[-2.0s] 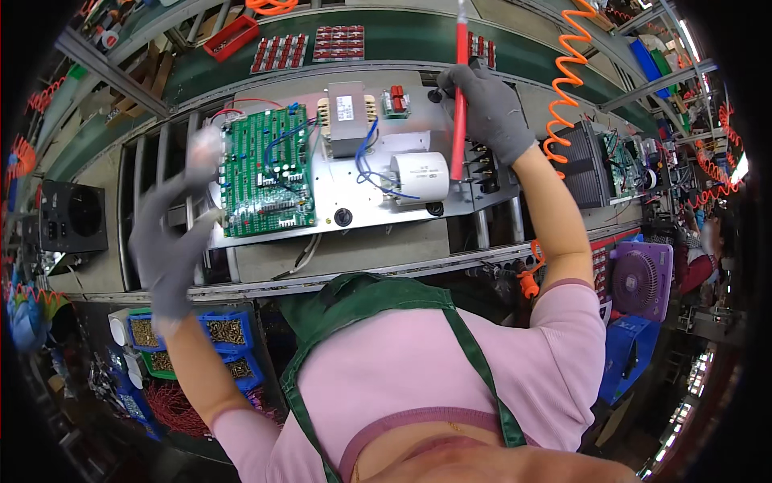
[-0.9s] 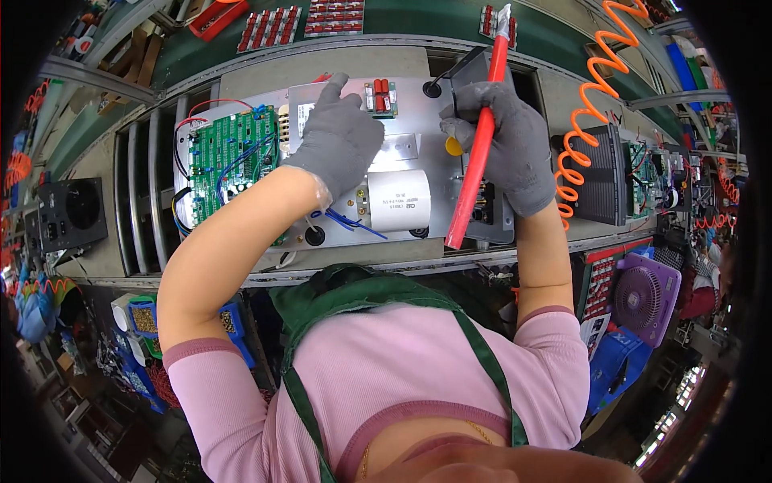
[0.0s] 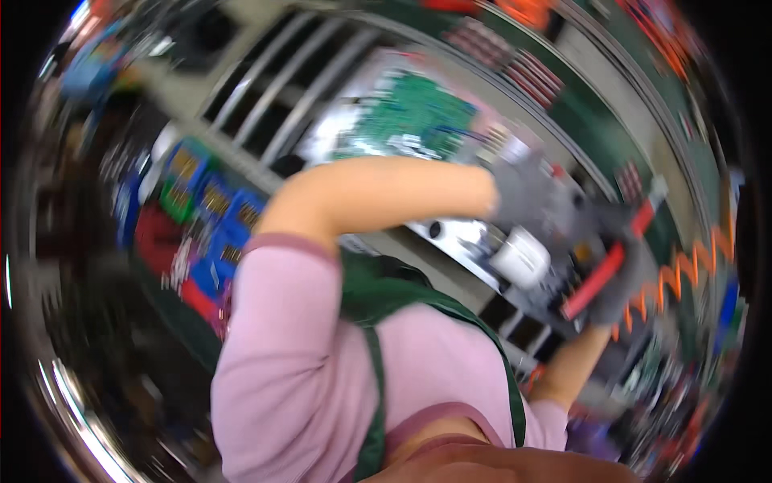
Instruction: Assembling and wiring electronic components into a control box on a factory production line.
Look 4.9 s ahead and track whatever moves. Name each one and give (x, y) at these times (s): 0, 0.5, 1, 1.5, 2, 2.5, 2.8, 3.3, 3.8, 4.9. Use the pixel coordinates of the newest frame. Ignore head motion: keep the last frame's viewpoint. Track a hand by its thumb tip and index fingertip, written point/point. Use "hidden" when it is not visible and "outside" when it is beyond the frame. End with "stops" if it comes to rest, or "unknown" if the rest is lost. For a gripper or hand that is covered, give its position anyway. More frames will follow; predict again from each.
red-handled brush: (616, 256) (541, 92) (280, 67) (182, 140) (157, 197) (157, 312) (168, 364) (208, 396) (214, 369) (218, 372)
left hand: (524, 221)/(537, 226) (289, 186)/(282, 163) (227, 279)/(222, 280) (235, 357)/(229, 359) (271, 366)/(268, 366) (264, 395)/(264, 394) (239, 411)/(239, 408) (215, 389)/(214, 385) (221, 359)/(219, 358) (225, 362)/(223, 361)
right hand: (594, 248)/(614, 229) (501, 131)/(508, 102) (291, 93)/(266, 83) (207, 155)/(187, 159) (180, 204)/(166, 212) (167, 315)/(160, 316) (177, 366)/(173, 369) (201, 380)/(195, 378) (225, 320)/(210, 311) (218, 321)/(212, 316)

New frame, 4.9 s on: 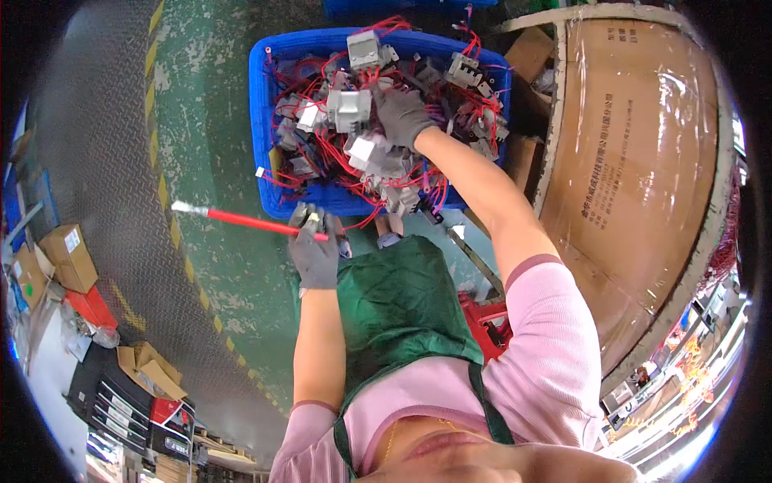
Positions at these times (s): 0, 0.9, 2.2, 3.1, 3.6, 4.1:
red-handled brush: (249, 222) (159, 325) (685, 255) (607, 361) (649, 214) (224, 298)
bunch of wired circuit breakers: (368, 127) (725, 291) (725, 231) (728, 254) stops
yellow paper slip: hidden hidden (692, 292) (657, 297) (649, 324) (322, 193)
left hand: (313, 221)/(301, 208) (227, 304)/(214, 291) (634, 292)/(645, 255) (614, 336)/(615, 292) (630, 279)/(630, 257) (260, 278)/(261, 268)

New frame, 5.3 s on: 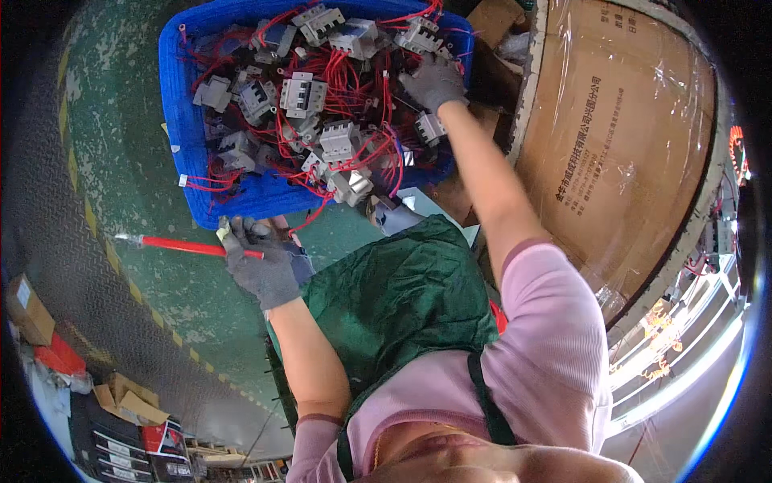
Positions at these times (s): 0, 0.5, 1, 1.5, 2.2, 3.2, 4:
red-handled brush: (189, 246) (203, 231) (201, 229) (194, 302) (158, 408) hidden (727, 288)
bunch of wired circuit breakers: (338, 103) (338, 103) (335, 105) (357, 90) (700, 386) (704, 339) (675, 291)
left hand: (223, 234)/(228, 220) (238, 223)/(243, 209) (239, 222)/(245, 207) (235, 284)/(236, 277) (192, 379)/(191, 367) outside/(319, 447) (688, 318)/(694, 287)
right hand: (382, 86)/(399, 57) (343, 116)/(363, 79) (343, 120)/(361, 80) (375, 106)/(375, 87) (663, 151)/(650, 99) (710, 292)/(718, 289) (674, 271)/(683, 258)

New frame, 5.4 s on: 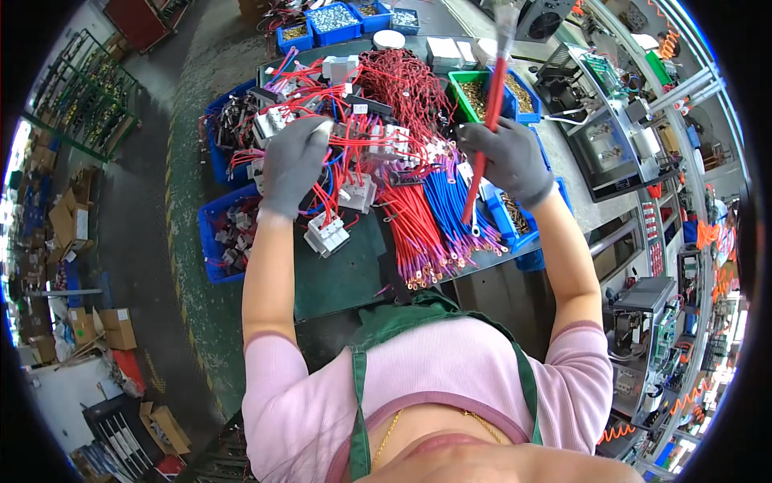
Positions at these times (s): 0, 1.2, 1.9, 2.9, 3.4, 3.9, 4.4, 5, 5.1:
red-handled brush: (491, 118) (594, 64) (535, 57) (567, 50) (597, 47) (602, 49) (608, 49) stops
rectifier module wired to a breaker: (296, 133) outside (460, 70) (464, 87) (470, 96) (470, 98) stops
left hand: (325, 126)/(320, 124) outside (470, 77)/(456, 82) (473, 97)/(467, 88) (476, 108)/(468, 93) (468, 106)/(466, 95) (472, 111)/(468, 95) stops
right hand: (469, 151)/(468, 142) (566, 52)/(555, 48) (511, 52)/(506, 55) (564, 50)/(551, 55) (563, 52)/(549, 60) (566, 53)/(552, 59) (574, 60)/(560, 63) (567, 77)/(552, 79) (562, 75)/(550, 75)

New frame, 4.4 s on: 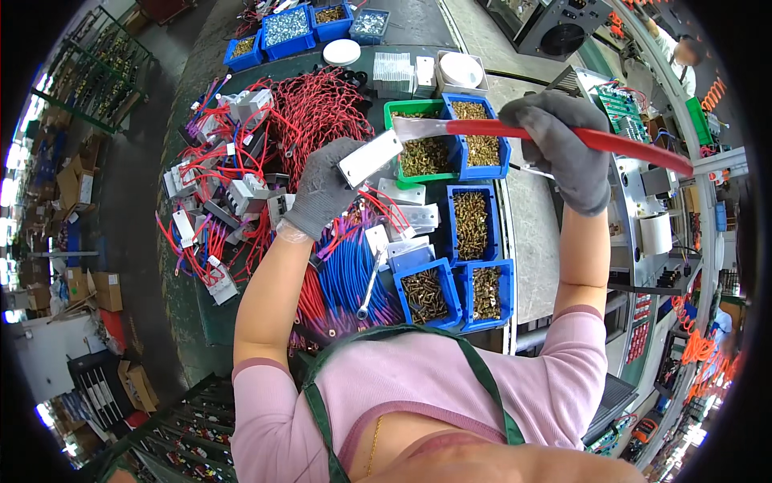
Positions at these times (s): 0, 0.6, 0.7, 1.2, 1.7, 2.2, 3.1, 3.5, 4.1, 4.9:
red-handled brush: (549, 132) (555, 162) (556, 155) (558, 148) (554, 119) (519, 55) (496, 88) (496, 88) hidden hidden
rectifier module wired to a breaker: (370, 158) (375, 165) (372, 166) (371, 168) (370, 174) (357, 172) (379, 247) (386, 258) (387, 269) (359, 235)
left hand: (370, 177)/(370, 153) (375, 178)/(375, 155) (374, 179)/(375, 156) (373, 180)/(375, 158) (373, 183)/(380, 158) (364, 186)/(366, 158) (348, 250)/(362, 225) (362, 241)/(360, 228) (354, 233)/(357, 235) (336, 204)/(358, 191)
right hand: (520, 118)/(502, 118) (492, 156)/(473, 150) (496, 144)/(480, 138) (504, 142)/(490, 140) (522, 109)/(508, 107) (499, 68)/(498, 64) (419, 286)/(415, 267) (429, 285)/(426, 279) (427, 286)/(425, 273) (439, 292)/(439, 292)

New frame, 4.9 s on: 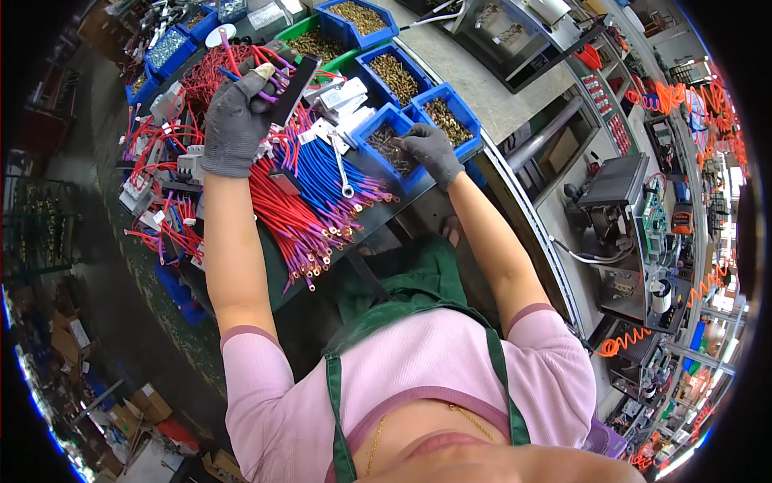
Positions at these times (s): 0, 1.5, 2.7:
rectifier module wired to a breaker: (293, 91) (180, 43) (646, 164)
left hand: (262, 73)/(275, 59) (145, 4)/outside (656, 156)/(649, 142)
right hand: (403, 141)/(404, 144) (401, 114)/(394, 102) (653, 161)/(651, 153)

